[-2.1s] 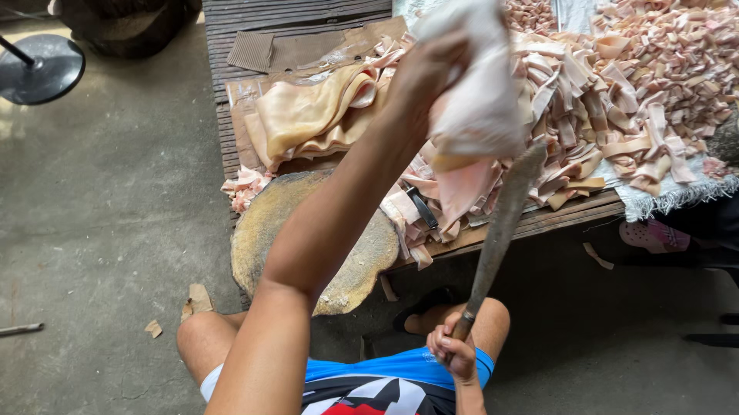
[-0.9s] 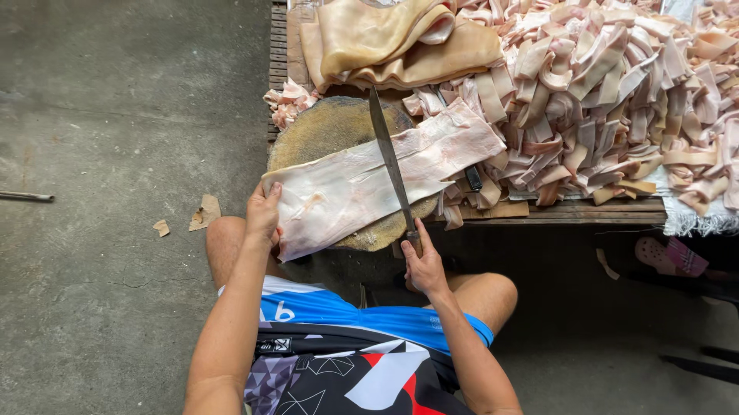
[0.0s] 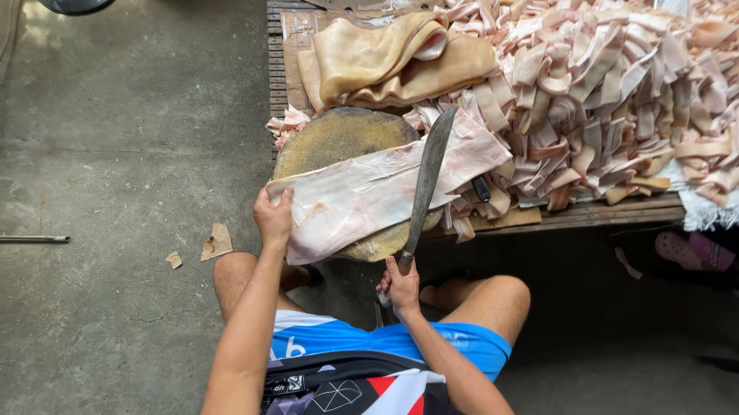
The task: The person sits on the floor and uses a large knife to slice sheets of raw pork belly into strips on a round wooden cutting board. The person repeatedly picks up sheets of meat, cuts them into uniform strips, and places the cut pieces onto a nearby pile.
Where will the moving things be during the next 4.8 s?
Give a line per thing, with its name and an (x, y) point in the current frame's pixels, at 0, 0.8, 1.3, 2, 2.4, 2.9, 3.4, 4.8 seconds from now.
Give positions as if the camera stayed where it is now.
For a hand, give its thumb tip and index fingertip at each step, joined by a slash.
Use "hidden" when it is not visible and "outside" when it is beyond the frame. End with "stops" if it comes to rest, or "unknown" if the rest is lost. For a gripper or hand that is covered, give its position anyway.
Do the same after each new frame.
large machete knife: (427, 184) (383, 175) (421, 187) (368, 175) (507, 135) (388, 186) (377, 185) (362, 183)
long pork belly sheet: (381, 190) (375, 190) (376, 196) (362, 191) (346, 193) (335, 203) (327, 211) (320, 219)
left hand: (291, 195)/(280, 189) (278, 200)/(281, 192) (278, 209)/(282, 201) (280, 199)/(283, 190) (280, 195)/(285, 189) (279, 194)/(283, 186) (281, 203)/(285, 197) (279, 209)/(284, 202)
right hand: (388, 264)/(393, 264) (406, 256)/(414, 225) (423, 259)/(430, 235) (390, 256)/(391, 230) (461, 287)/(486, 266) (411, 265)/(414, 238) (407, 266)/(406, 239) (398, 268)/(396, 242)

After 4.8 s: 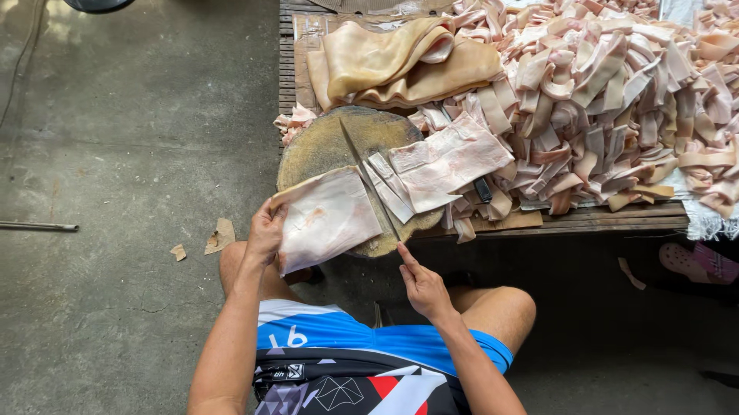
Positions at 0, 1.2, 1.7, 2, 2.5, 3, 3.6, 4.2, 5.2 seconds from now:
large machete knife: (369, 182) (362, 183) (363, 183) (362, 182) (373, 149) (361, 195) (371, 148) (365, 163) (372, 181)
left hand: (286, 205)/(291, 198) (304, 209)/(311, 196) (292, 186)/(296, 183) (295, 202)/(299, 199) (283, 197)/(286, 192) (283, 201)/(285, 193) (278, 202)/(281, 197) (299, 198)/(301, 189) (297, 190)/(299, 184)
right hand: (402, 269)/(401, 243) (384, 269)/(387, 241) (381, 264)/(388, 234) (377, 260)/(387, 229) (398, 268)/(406, 236) (389, 277)/(391, 250) (390, 274)/(398, 250) (390, 259)/(393, 232) (392, 258)/(393, 234)

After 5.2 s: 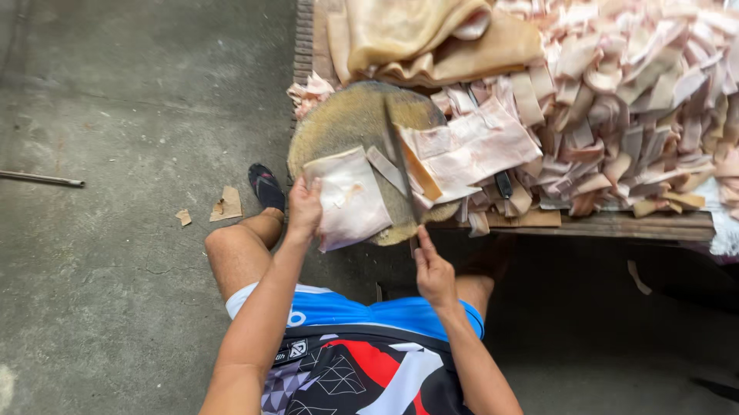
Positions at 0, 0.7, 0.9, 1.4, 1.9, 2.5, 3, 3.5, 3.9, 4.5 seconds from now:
large machete knife: (401, 164) (390, 125) (520, 115) (369, 166) (405, 139) (427, 149) (385, 163) (392, 187) (398, 160) (539, 147)
bunch of pork strips: hidden (412, 157) (412, 157) (412, 157) (418, 149) (444, 139) (431, 154) stops
left hand: (318, 168)/(320, 161) (322, 178)/(324, 173) (320, 178)/(321, 172) (334, 172)/(333, 167) (317, 184)/(316, 176) (331, 211)/(319, 201) (328, 202)/(325, 198) (320, 203)/(316, 195) (330, 202)/(326, 195) (329, 203)/(325, 193)
right hand: (416, 246)/(420, 222) (417, 260)/(426, 224) (464, 260)/(432, 268) (402, 249)/(406, 221) (428, 262)/(436, 234) (438, 242)/(447, 214) (416, 269)/(421, 236) (413, 271)/(421, 245) (415, 264)/(424, 237) (434, 282)/(450, 265)

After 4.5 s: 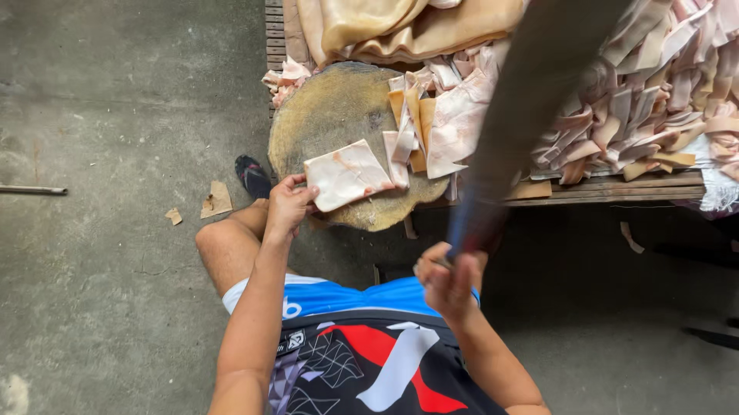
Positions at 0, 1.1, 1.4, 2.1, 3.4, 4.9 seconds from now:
large machete knife: (525, 110) (355, 153) (456, 118) (370, 109) (471, 150) (503, 155)
bunch of pork strips: (409, 127) (409, 127) (409, 127) (409, 127) (407, 139) (522, 29)
left hand: (316, 183)/(312, 173) (328, 166)/(324, 162) (320, 164)/(320, 160) (315, 159)/(315, 159) (367, 160)/(422, 143) (520, 35)/(513, 13)
right hand: (423, 257)/(438, 239) (393, 236)/(392, 209) (435, 277)/(455, 253) (407, 250)/(416, 213) (446, 246)/(467, 220) (461, 242)/(485, 223)

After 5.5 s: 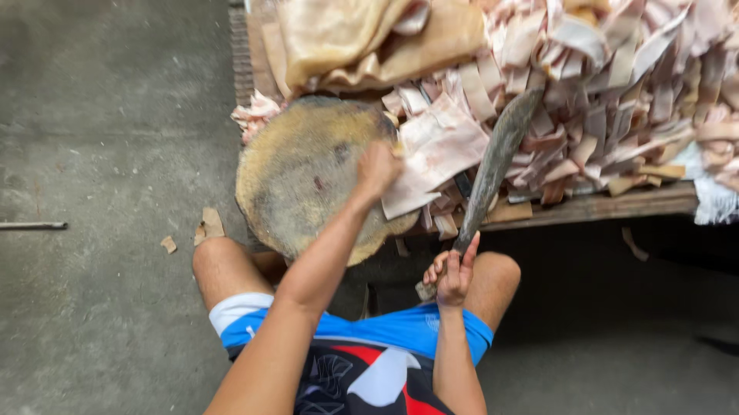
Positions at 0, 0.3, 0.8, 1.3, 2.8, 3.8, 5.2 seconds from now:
large machete knife: (497, 164) (476, 163) (351, 163) (533, 142) (352, 176) (490, 127) (337, 178)
notched pork belly piece: (433, 152) (395, 182) (319, 210) (315, 210) (313, 208) (317, 206) (323, 208)
left hand: (394, 160)/(394, 162) (356, 189)/(349, 182) (264, 205)/(262, 193) (262, 202)/(265, 195) (272, 197)/(269, 186) (277, 205)/(274, 195) (293, 199)/(290, 189)
right hand: (454, 255)/(478, 235) (447, 261)/(470, 235) (379, 262)/(381, 235) (418, 303)/(431, 278) (384, 264)/(383, 239) (423, 304)/(406, 291) (373, 266)/(372, 238)

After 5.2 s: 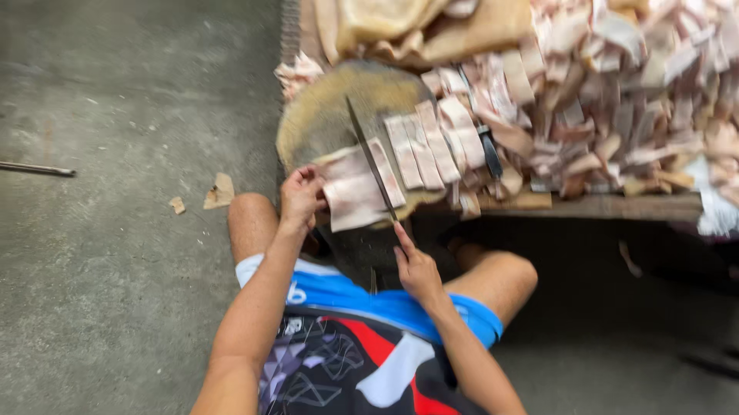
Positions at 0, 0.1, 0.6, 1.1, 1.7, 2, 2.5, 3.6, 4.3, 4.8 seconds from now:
large machete knife: (371, 159) (374, 162) (375, 161) (374, 169) (393, 142) (362, 159) (364, 153) (406, 122) (401, 125) (357, 164)
notched pork belly piece: (356, 186) (358, 188) (347, 196) (353, 198) (343, 178) (342, 180) (340, 173) (351, 183) stops
left hand: (323, 178)/(320, 169) (323, 177)/(321, 169) (324, 173)/(324, 168) (323, 174)/(324, 169) (318, 182)/(311, 170) (308, 173)/(308, 169) (307, 173)/(308, 168) (327, 173)/(325, 171) (317, 178)/(315, 171) (323, 185)/(316, 172)
right hand: (395, 248)/(398, 220) (402, 254)/(404, 226) (408, 261)/(411, 227) (398, 262)/(403, 234) (412, 251)/(417, 220) (391, 248)/(395, 218) (392, 240)/(395, 215) (419, 265)/(435, 234) (422, 271)/(438, 243) (393, 245)/(395, 214)

